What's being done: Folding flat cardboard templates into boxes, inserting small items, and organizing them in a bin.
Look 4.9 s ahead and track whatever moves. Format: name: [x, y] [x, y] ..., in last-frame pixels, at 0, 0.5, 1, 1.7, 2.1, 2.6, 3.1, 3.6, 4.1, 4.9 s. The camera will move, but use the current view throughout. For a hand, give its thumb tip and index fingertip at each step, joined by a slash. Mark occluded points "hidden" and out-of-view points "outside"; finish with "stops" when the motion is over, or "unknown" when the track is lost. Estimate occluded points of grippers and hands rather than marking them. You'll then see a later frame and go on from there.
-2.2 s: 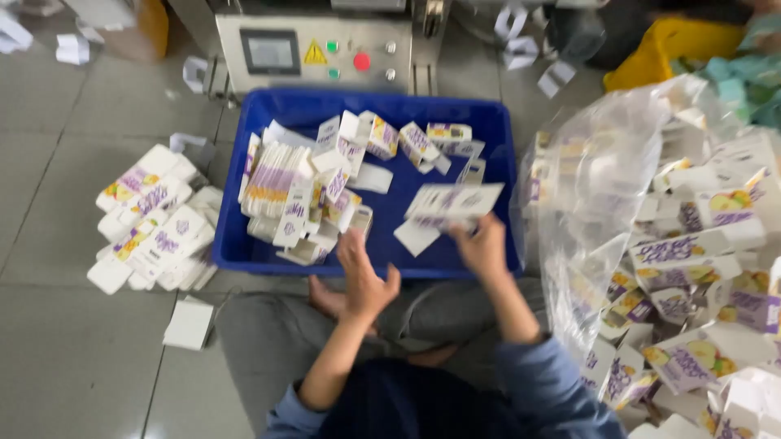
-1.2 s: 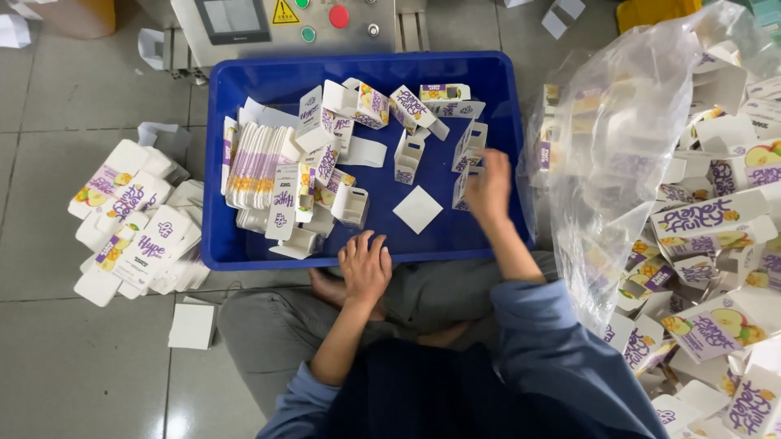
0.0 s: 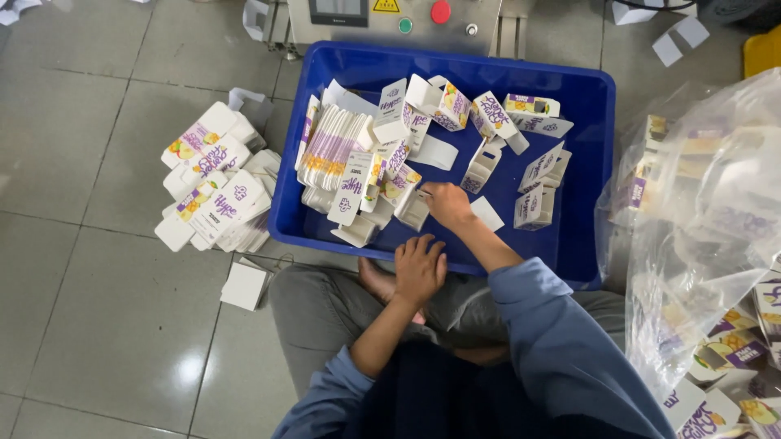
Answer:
fruit-print carton with open flap: [414, 207] [426, 224] [448, 240] stops
fruit-print carton with open flap: [448, 105] [450, 101] [451, 109] [446, 217] [444, 220] [454, 216] [466, 220] [485, 206] stops
left hand: [445, 256]/[443, 245] [448, 256]/[444, 245] [452, 243]/[420, 214] [450, 242]/[425, 217] [446, 242]/[421, 217] [448, 242]/[427, 214] [453, 251]/[428, 208] [368, 209]/[359, 192] [368, 215]/[339, 196] [369, 228]/[338, 194]
right hand: [429, 199]/[424, 194] [437, 135]/[429, 127] [429, 174]/[438, 138] [485, 224]/[498, 221] [495, 224]/[499, 216] [483, 230]/[478, 200] [465, 234]/[478, 212] [475, 220]/[495, 207] stops

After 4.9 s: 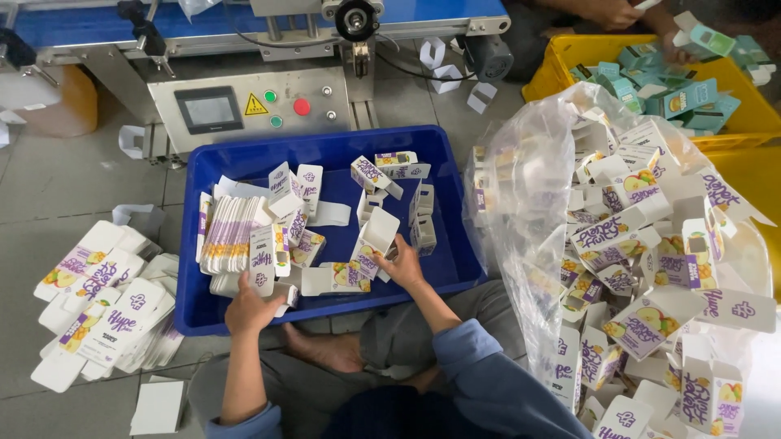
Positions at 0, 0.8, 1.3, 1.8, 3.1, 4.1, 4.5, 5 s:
white and purple carton with hang tab: [369, 204] [369, 204] [369, 204] [369, 204] [369, 204] [373, 215] [372, 239] [386, 245]
white and purple carton with hang tab: [423, 233] [423, 233] [423, 233] [423, 233] [618, 310] [599, 330] stops
fruit-print carton with open flap: [375, 243] [409, 257] [606, 238] [394, 253] hidden hidden hidden hidden
carton with long Hype flap: [269, 256] [287, 217] stops
fruit-print carton with window: [284, 296] [353, 259] [323, 285] hidden [244, 292] stops
left hand: [283, 295]/[245, 273] [322, 273]/[257, 243] [314, 276]/[307, 260] [301, 229]/[303, 220] [350, 267]/[333, 241] [352, 262]/[344, 241] [366, 261]/[351, 232] [380, 248]/[379, 236]
right hand: [372, 259]/[386, 243] [411, 265]/[427, 244] [583, 261]/[623, 244] [398, 260]/[407, 228] [636, 273]/[660, 256] [369, 221]/[367, 201] [373, 249]/[388, 220] [374, 275]/[376, 259]

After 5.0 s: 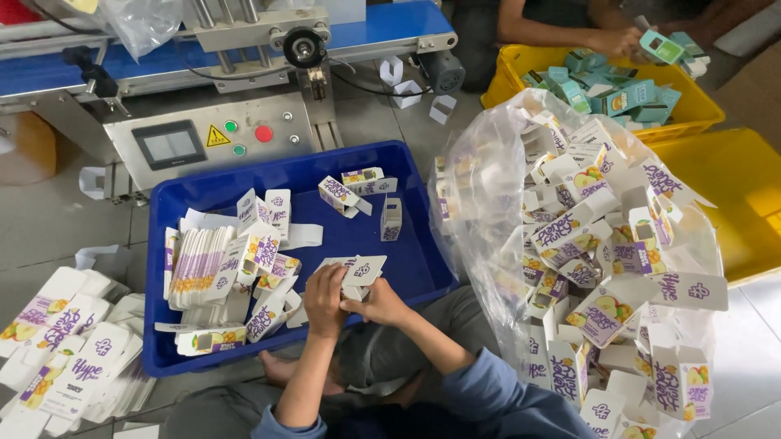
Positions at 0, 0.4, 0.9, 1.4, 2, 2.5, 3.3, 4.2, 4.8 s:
white and purple carton with hang tab: [354, 274] [507, 233] [536, 183] hidden hidden hidden hidden hidden hidden
white and purple carton with hang tab: [390, 218] [390, 218] [390, 218] [390, 227] [339, 276] [428, 233] hidden hidden hidden
left hand: [349, 279]/[347, 265] [359, 289]/[325, 264] [354, 304]/[337, 291] [341, 300]/[334, 291] [350, 300]/[328, 275] [359, 308]/[331, 279] [356, 306]/[337, 293] [355, 310]/[338, 305] [357, 312]/[336, 301]
right hand: [345, 306]/[347, 289] [508, 237]/[526, 221] [519, 213]/[526, 191] [394, 245]/[393, 235] [338, 297]/[341, 288] [411, 254]/[432, 241] [393, 271]/[396, 249] [374, 308]/[378, 303] [363, 281]/[367, 259]

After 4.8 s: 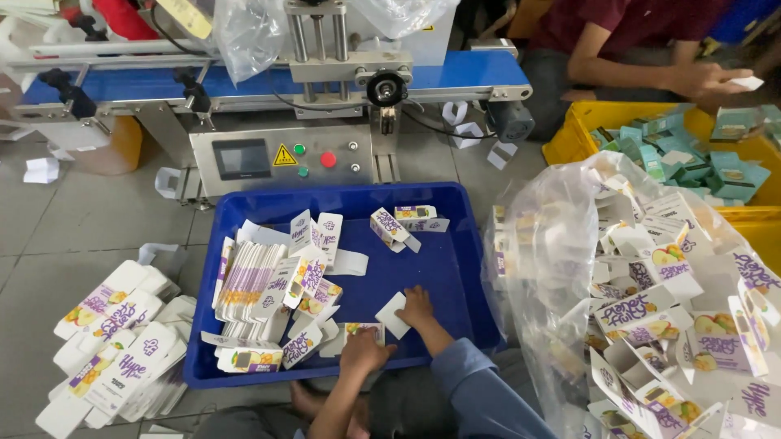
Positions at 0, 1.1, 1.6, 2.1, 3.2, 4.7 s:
fruit-print carton with purple lettering: [392, 229] [392, 229] [392, 229] [392, 229] [392, 229] [359, 308]
stack of white square cards: [394, 315] [401, 302] [384, 311] [390, 321] [426, 318] [434, 320]
left hand: [394, 349]/[373, 332] [394, 337]/[369, 322] [374, 293]/[378, 299] [385, 306]/[389, 306] [387, 334]/[368, 322] [384, 324]/[349, 309]
right hand: [399, 313]/[406, 291] [406, 295]/[410, 287] [392, 302]/[392, 294] [390, 347]/[385, 294] [402, 258]/[412, 243] [443, 313]/[445, 303]

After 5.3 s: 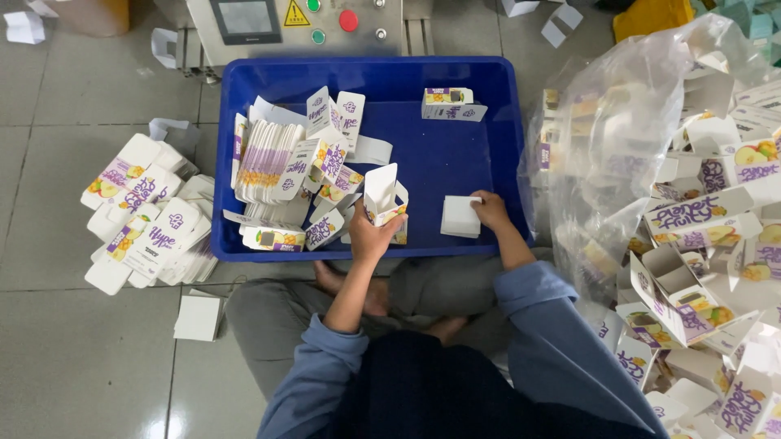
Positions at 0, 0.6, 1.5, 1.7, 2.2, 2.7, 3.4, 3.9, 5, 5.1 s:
fruit-print carton with purple lettering: [384, 198] [341, 217] [317, 278] [318, 276] [320, 275] [321, 273] [322, 274] [413, 157] [392, 187] [392, 187]
white cardboard insert: hidden hidden [485, 172] [469, 204] [461, 217] [463, 216] [465, 194] [472, 221] [437, 253] [436, 254]
left hand: [408, 216]/[375, 200] [363, 228]/[335, 222] [335, 290]/[323, 278] [336, 289]/[323, 278] [338, 287]/[323, 278] [338, 286]/[322, 275] [339, 283]/[324, 273] [418, 177]/[398, 156] [440, 246]/[451, 240] [440, 249]/[452, 242]
right hand: [472, 203]/[470, 196] [469, 212]/[464, 206] [494, 175]/[493, 169] [480, 196]/[473, 189] [468, 208]/[452, 193] [470, 211]/[451, 195] [469, 186]/[467, 177] [488, 215]/[491, 204] [431, 285]/[435, 221] [430, 295]/[433, 220]

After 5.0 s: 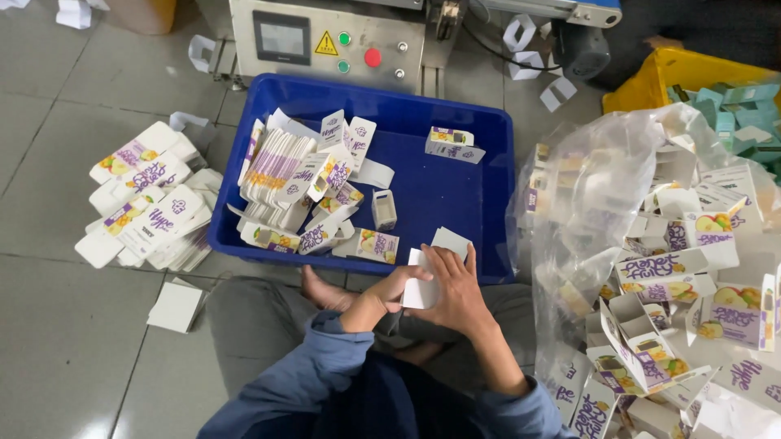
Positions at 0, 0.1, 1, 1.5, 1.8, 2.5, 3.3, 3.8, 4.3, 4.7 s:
white cardboard insert: [420, 280] [419, 281] [428, 259] [422, 260] [423, 256] [417, 277] [403, 294] [406, 280] [401, 291] [403, 295]
left hand: [424, 275]/[435, 272] [423, 278]/[435, 273] [422, 268]/[416, 290] [416, 268]/[417, 282] [415, 266]/[416, 278] [414, 254]/[439, 264] [388, 256]/[423, 266] [394, 247]/[429, 256] [400, 264]/[423, 267] [402, 266]/[423, 282]
right hand: [410, 310]/[423, 247] [409, 319]/[422, 246] [447, 253]/[449, 242] [443, 251]/[447, 250] [445, 252]/[442, 241] [413, 314]/[427, 248] [412, 304]/[405, 288] [413, 297]/[413, 292] [407, 298]/[413, 293] [400, 311]/[402, 278]

